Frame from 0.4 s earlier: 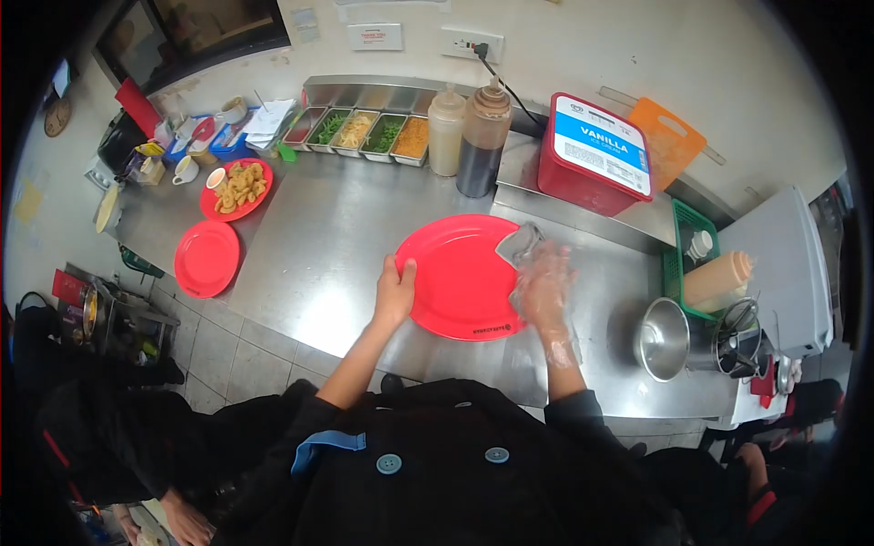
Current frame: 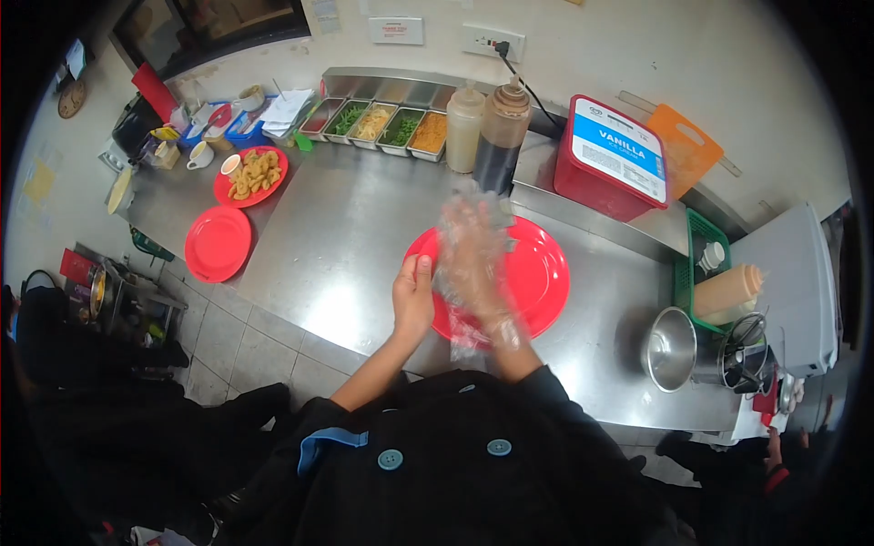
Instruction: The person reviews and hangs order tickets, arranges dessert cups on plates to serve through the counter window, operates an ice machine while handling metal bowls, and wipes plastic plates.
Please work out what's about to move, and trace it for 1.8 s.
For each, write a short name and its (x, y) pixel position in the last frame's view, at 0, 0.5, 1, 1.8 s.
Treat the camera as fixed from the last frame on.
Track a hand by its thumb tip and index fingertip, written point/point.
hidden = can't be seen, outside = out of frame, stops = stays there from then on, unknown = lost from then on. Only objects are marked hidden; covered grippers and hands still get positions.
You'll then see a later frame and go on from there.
red oval plastic plate: (489, 278) (463, 255) (330, 207) (310, 208)
grey wiping cloth: (471, 253) (434, 256) (402, 259) (405, 245)
left hand: (421, 254)/(432, 257) (393, 230)/(406, 231) (269, 332)/(274, 328) (401, 325)/(394, 317)
right hand: (446, 244)/(452, 211) (493, 275)/(496, 239) (399, 189)/(403, 201) (412, 228)/(424, 198)

